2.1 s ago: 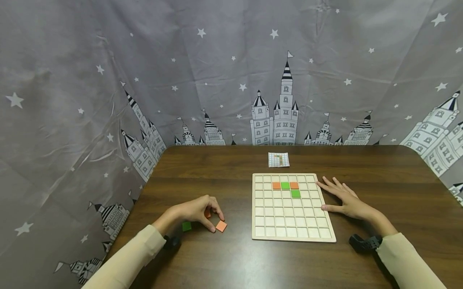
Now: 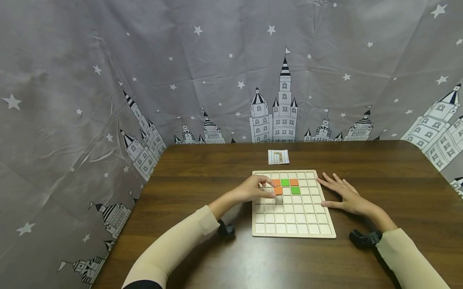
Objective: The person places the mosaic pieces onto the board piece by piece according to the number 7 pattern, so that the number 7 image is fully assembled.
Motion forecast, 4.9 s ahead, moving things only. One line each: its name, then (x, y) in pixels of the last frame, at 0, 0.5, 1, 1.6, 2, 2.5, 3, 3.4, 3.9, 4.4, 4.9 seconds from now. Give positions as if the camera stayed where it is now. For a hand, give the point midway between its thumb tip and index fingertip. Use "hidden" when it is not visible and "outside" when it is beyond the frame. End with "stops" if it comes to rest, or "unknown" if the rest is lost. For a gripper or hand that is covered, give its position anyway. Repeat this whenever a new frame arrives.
orange square mosaic tile: (279, 191) (294, 196) (298, 198) stops
left hand: (267, 192) (283, 196) (287, 198) (287, 199) (286, 198) (266, 191) (234, 195) (212, 201) (197, 209) (184, 218) (179, 224)

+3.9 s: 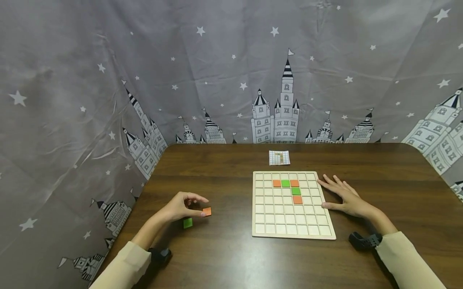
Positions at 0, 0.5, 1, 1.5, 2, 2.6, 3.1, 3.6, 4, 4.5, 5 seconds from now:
green square mosaic tile: (188, 222) (188, 222) (188, 222) (187, 223) (189, 220) (203, 211) (227, 200) (250, 198) (266, 197) (285, 201) (297, 205)
left hand: (198, 208) (185, 217) (180, 223) (179, 224) (180, 222) (194, 212) (217, 202) (241, 200) (256, 198) (276, 202) (288, 205)

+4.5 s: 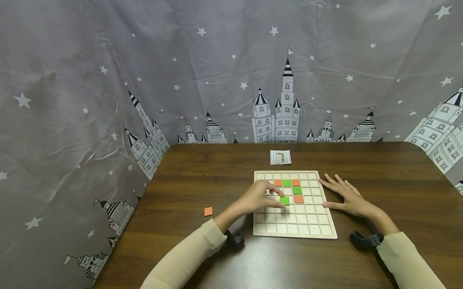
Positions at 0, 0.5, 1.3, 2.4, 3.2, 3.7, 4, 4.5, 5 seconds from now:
green square mosaic tile: (285, 201) (297, 204) (301, 207) stops
left hand: (276, 201) (288, 204) (292, 206) (292, 208) (281, 202) (251, 197) (234, 197) (208, 203) (200, 209)

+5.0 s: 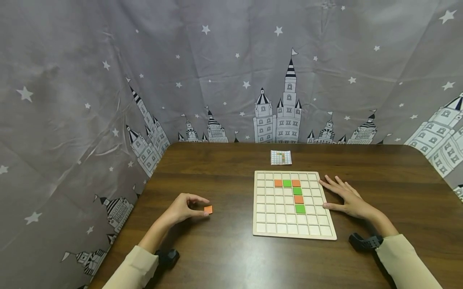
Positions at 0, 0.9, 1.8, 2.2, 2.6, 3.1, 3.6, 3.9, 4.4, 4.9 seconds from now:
orange square mosaic tile: (208, 210) (208, 210) (213, 207) (223, 208) (240, 209) (263, 207) (282, 211) (291, 212) (302, 215) (303, 219)
left hand: (200, 208) (198, 211) (203, 207) (212, 210) (229, 210) (253, 208) (271, 212) (281, 213) (291, 215) (292, 219)

